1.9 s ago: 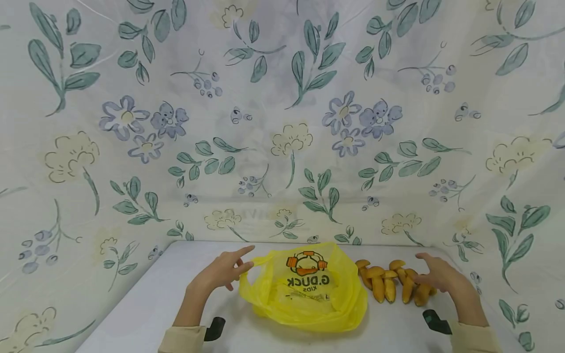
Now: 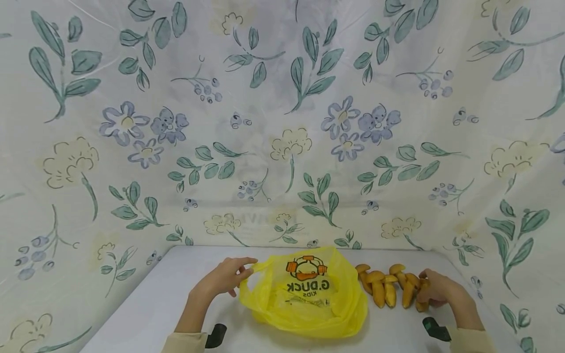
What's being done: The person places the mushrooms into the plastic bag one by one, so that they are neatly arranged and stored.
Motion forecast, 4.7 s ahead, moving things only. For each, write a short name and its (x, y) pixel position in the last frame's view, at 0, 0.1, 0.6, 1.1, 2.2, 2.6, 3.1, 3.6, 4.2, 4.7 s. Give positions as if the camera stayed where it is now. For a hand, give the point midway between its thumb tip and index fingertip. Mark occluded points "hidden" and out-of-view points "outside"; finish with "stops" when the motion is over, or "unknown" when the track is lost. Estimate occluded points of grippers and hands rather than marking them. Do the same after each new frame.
orange-yellow mushroom: (423, 295) (423, 295) (424, 295) (425, 294) (432, 281) (429, 277) (421, 270) (399, 263) (380, 260) (360, 259)
left hand: (243, 266) (243, 266) (243, 266) (243, 264) (247, 263) (250, 262) (252, 261) (255, 264) stops
right hand: (402, 287) (402, 287) (403, 287) (403, 286) (410, 273) (406, 268) (399, 264) (378, 260) (357, 257) (339, 257)

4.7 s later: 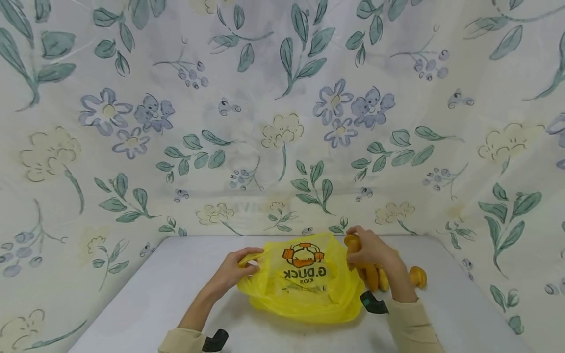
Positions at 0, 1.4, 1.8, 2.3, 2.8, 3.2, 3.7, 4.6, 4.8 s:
orange-yellow mushroom: (353, 247) (306, 264) (297, 264) (280, 276) (279, 278) stops
right hand: (332, 245) (288, 261) (277, 261) (262, 273) (261, 274) (261, 273) (261, 274) (270, 273) (274, 273)

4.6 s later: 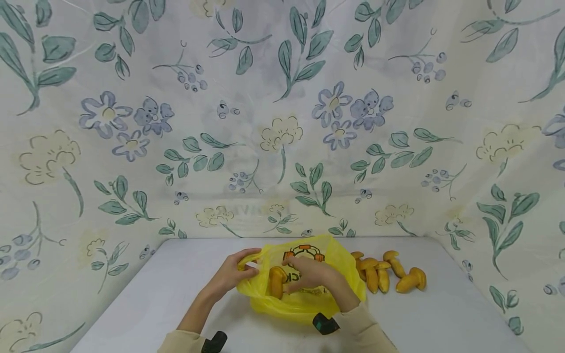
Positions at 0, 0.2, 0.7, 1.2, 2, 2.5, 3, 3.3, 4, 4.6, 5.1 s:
right hand: (270, 275) (274, 275) (284, 275) (303, 266) (331, 259) (348, 256) (363, 259) (371, 261) (388, 264) (391, 267) (391, 275)

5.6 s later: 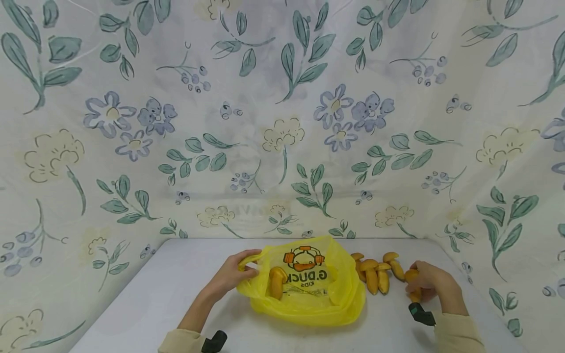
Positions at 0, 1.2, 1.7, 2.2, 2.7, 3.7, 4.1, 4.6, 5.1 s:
orange-yellow mushroom: (414, 284) (414, 282) (415, 277) (413, 269) (412, 265) (411, 259) (404, 258) (394, 256) (381, 258)
right hand: (393, 278) (392, 275) (393, 269) (392, 262) (391, 259) (389, 250) (381, 249) (372, 249) (358, 252)

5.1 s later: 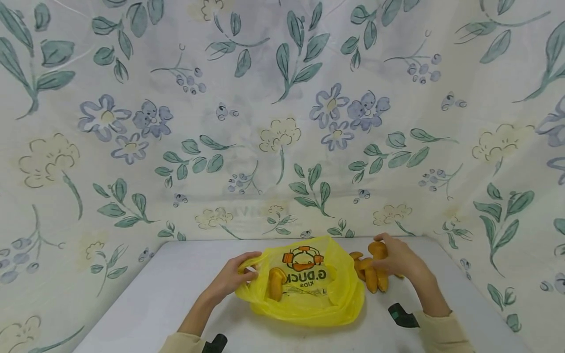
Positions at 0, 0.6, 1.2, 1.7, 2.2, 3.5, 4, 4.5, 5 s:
orange-yellow mushroom: (379, 257) (363, 258) (348, 256) (336, 256) (323, 260) (297, 273) (295, 277) (294, 280) (293, 283)
right hand: (356, 251) (343, 251) (327, 250) (315, 250) (302, 255) (277, 268) (276, 270) stops

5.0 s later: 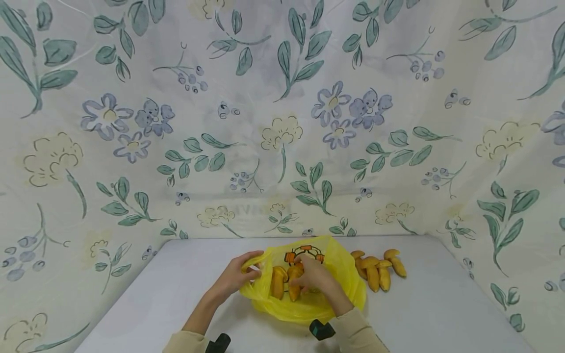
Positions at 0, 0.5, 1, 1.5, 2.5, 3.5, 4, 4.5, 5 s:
right hand: (278, 271) (278, 269) (277, 265) (282, 263) (308, 256) (332, 250) (340, 248) (349, 248) (359, 248)

